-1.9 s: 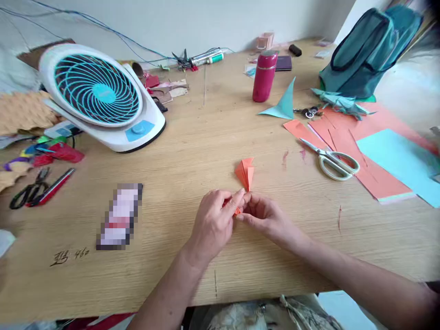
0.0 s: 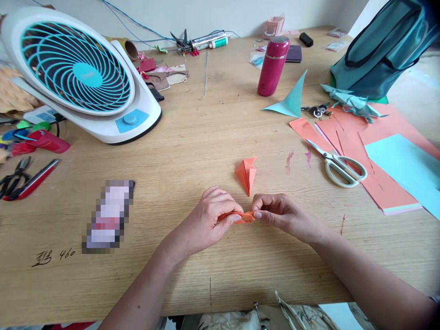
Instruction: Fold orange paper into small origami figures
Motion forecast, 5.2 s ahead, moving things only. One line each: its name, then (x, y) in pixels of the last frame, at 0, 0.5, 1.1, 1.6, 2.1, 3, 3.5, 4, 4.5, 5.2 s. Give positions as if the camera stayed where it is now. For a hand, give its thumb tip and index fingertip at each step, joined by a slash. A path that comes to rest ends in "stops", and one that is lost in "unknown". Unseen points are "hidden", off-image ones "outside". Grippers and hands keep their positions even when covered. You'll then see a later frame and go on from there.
orange origami figure with legs: (241, 217) (240, 220) (241, 224) (239, 224) (242, 211) (240, 212) (241, 212) (239, 209) (237, 210) (236, 215)
left hand: (241, 215)/(242, 222) (243, 211)/(243, 222) (247, 214)/(245, 224) (245, 213)/(241, 225) (242, 208)/(242, 215) (242, 206)/(243, 204) (241, 205)/(242, 204) (239, 204)/(239, 204) (238, 207)/(238, 208) (238, 212)/(241, 215)
right hand: (253, 215)/(258, 221) (252, 213)/(256, 220) (251, 217)/(255, 222) (249, 217)/(249, 220) (246, 225)/(248, 223) (248, 220)/(245, 221) (247, 219)/(242, 219) (245, 215)/(244, 219) (234, 222)/(241, 227) (247, 213)/(248, 216)

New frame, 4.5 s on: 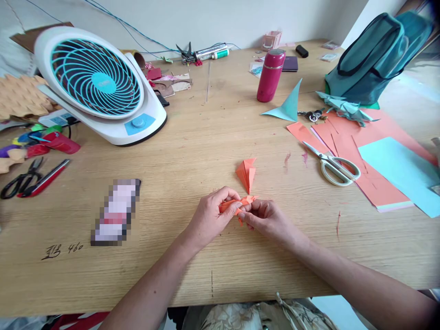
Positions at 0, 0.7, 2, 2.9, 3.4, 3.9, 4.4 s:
orange origami figure with legs: (238, 205) (237, 210) (234, 210) (234, 212) (234, 217) (235, 209) (234, 207)
left hand: (239, 203)/(239, 204) (238, 207)/(241, 210) (240, 209)/(242, 213) (241, 207)/(242, 209) (245, 209)/(241, 211) (239, 200)/(235, 202) (238, 199)/(234, 200)
right hand: (235, 216)/(242, 222) (246, 207)/(248, 211) (244, 210)/(247, 212) (242, 207)/(246, 210) (244, 211)/(247, 207) (240, 225)/(237, 217) (242, 219)/(244, 216)

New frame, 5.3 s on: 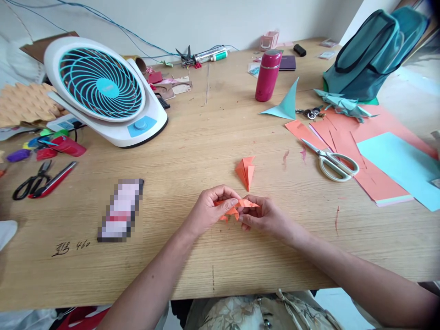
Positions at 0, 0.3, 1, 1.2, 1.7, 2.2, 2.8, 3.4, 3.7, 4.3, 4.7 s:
orange origami figure with legs: (238, 207) (237, 206) (238, 208) (236, 208) (234, 204) (230, 204) (234, 210) (246, 182) (246, 183) (250, 192) (249, 193)
left hand: (240, 201)/(238, 203) (239, 198)/(237, 201) (239, 201)/(239, 202) (240, 202)/(241, 203) (237, 200)/(234, 203) (239, 211)/(241, 207) (232, 213)/(244, 207) (227, 191)/(231, 193) (238, 199)/(236, 204) (242, 204)/(239, 208) (243, 202)/(241, 209)
right hand: (234, 222)/(240, 214) (236, 218)/(237, 214) (237, 220)/(242, 222) (237, 217)/(240, 218) (237, 216)/(240, 216) (238, 216)/(242, 212) (242, 210)/(244, 208) (246, 199)/(252, 200) (243, 201)/(250, 202) (244, 199)/(245, 203) (248, 192)/(245, 201)

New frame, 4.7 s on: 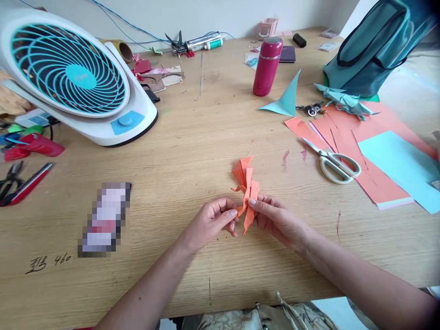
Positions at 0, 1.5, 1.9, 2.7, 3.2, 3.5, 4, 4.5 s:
orange origami figure with legs: (249, 200) (239, 198) (238, 199) (235, 203) (233, 201) (236, 205) (245, 198) (232, 204)
left hand: (242, 210)/(240, 217) (229, 208)/(235, 212) (229, 208)/(237, 212) (233, 209)/(237, 215) (232, 209)/(237, 213) (237, 223)/(248, 228) (239, 209)/(237, 206) (242, 214)/(239, 209)
right hand: (248, 200)/(244, 209) (248, 212)/(246, 220) (253, 207)/(245, 203) (254, 208)/(246, 211) (249, 213)/(244, 207) (243, 214)/(247, 225) (244, 211)/(248, 213) (244, 209)/(242, 212)

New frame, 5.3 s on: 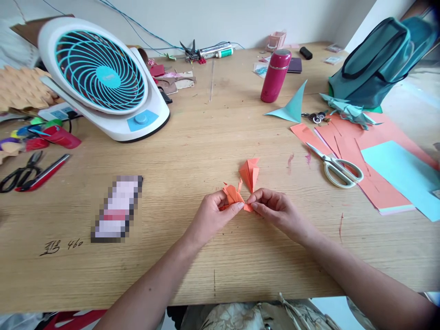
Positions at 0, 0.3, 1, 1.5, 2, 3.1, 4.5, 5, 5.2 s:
orange origami figure with legs: (235, 196) (232, 193) (230, 194) (226, 192) (226, 192) (226, 195) (237, 213) (244, 230) (240, 228)
left hand: (244, 204)/(241, 206) (244, 199)/(241, 202) (245, 199)/(239, 202) (237, 192)/(234, 193) (236, 191)/(234, 196) (243, 198)/(239, 203) (248, 214)/(246, 215) (245, 220)/(255, 229) (246, 218)/(256, 222)
right hand: (249, 202)/(249, 206) (247, 213)/(246, 207) (247, 207)/(245, 209) (244, 210)/(242, 202) (249, 207)/(248, 206) (245, 206)/(242, 209) (256, 210)/(253, 214) stops

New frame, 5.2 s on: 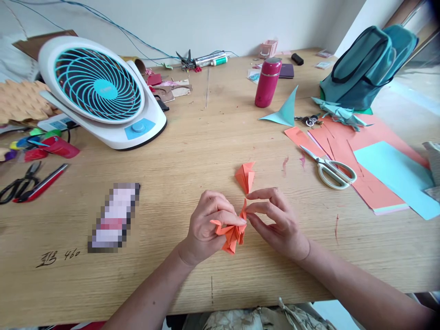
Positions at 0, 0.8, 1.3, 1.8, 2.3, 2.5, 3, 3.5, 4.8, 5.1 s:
orange origami figure with legs: (234, 234) (220, 200) (219, 200) (220, 202) stops
left hand: (241, 223)/(249, 227) (236, 201)/(233, 207) (234, 201)/(230, 209) (237, 201)/(234, 207) (238, 202)/(236, 210) (239, 203)/(237, 208) (239, 204)/(237, 206) (238, 205)/(238, 208) (238, 204)/(234, 211) (238, 203)/(233, 212)
right hand: (251, 213)/(246, 214) (239, 218)/(238, 211) (246, 210)/(238, 209) (248, 208)/(240, 209) (247, 212)/(237, 210) (247, 214)/(237, 213) (248, 215)/(238, 214) (248, 216)/(240, 218) (245, 216)/(238, 217) (246, 217)/(236, 217)

